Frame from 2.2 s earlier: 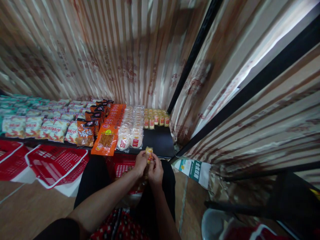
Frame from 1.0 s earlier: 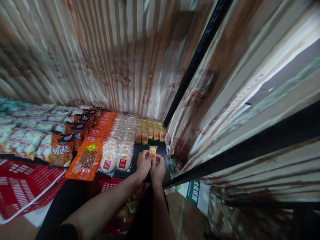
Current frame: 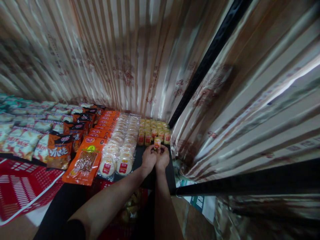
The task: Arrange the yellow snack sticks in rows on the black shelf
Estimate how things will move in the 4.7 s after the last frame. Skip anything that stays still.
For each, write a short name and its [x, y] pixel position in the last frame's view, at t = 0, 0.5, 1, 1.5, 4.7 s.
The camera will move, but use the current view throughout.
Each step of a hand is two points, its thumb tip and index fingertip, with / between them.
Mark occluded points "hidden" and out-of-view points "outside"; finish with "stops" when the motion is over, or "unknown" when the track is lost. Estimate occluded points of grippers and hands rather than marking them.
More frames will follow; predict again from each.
left hand: [154, 152]/[156, 146] [153, 150]/[156, 144] [152, 151]/[156, 146] [152, 150]/[156, 146] [118, 208]/[124, 202]
right hand: [159, 149]/[159, 147] [157, 145]/[157, 143] [155, 147]/[157, 143] [155, 147]/[156, 144] [123, 199]/[123, 196]

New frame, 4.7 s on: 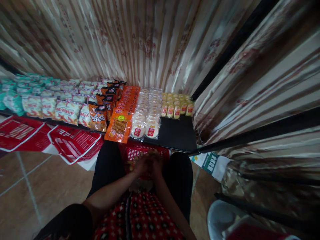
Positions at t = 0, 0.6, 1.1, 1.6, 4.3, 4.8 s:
yellow snack stick packet: hidden [150, 160] [154, 155] [162, 149] [189, 114] [186, 113]
left hand: [148, 162]/[151, 160] [148, 163]/[150, 158] [153, 158]/[155, 153] [160, 152]/[162, 146] [193, 123]/[192, 118] [197, 122]/[198, 116]

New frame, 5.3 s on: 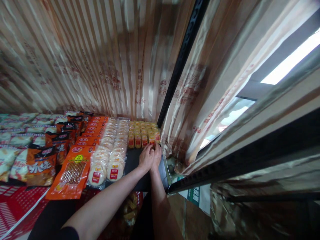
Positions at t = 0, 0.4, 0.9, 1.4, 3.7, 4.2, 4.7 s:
left hand: [154, 152]/[159, 145] [151, 151]/[154, 145] [155, 153]/[161, 144] [150, 153]/[154, 150] [113, 209]/[111, 209] [111, 216]/[110, 216] [108, 207]/[110, 214]

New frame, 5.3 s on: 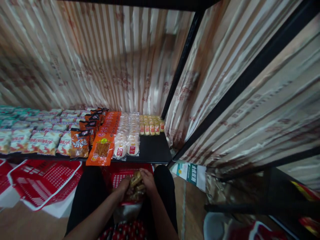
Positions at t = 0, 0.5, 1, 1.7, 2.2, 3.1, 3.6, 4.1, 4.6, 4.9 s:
yellow snack stick packet: [136, 179] [141, 175] [146, 166] [154, 153] [158, 146] [163, 136] [163, 131] stops
right hand: [139, 170]/[139, 171] [147, 165]/[144, 163] [148, 166]/[147, 161] [154, 155]/[154, 149] [159, 151]/[161, 147] [164, 142]/[166, 136] [163, 138]/[166, 133] [163, 136]/[165, 130] [161, 138]/[162, 132] [161, 138]/[162, 131]

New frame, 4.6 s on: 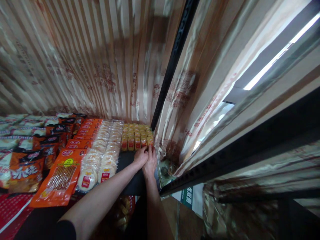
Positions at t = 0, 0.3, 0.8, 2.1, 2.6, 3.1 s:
left hand: [147, 152]/[149, 148] [146, 153]/[149, 148] [147, 154]/[150, 148] [154, 158]/[155, 149] [153, 157]/[156, 151] [141, 170]/[145, 168]
right hand: [147, 155]/[150, 146] [147, 155]/[150, 146] [146, 155]/[148, 146] [146, 155]/[148, 146] [147, 155]/[148, 147] [141, 170]/[142, 161]

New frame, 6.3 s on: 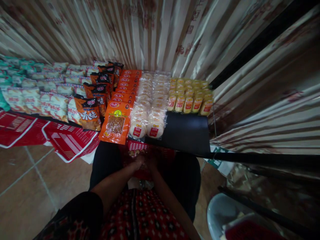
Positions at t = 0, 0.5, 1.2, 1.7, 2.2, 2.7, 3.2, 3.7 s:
yellow snack stick packet: hidden hidden hidden [145, 161] [146, 163] [150, 164] [164, 160] [179, 154]

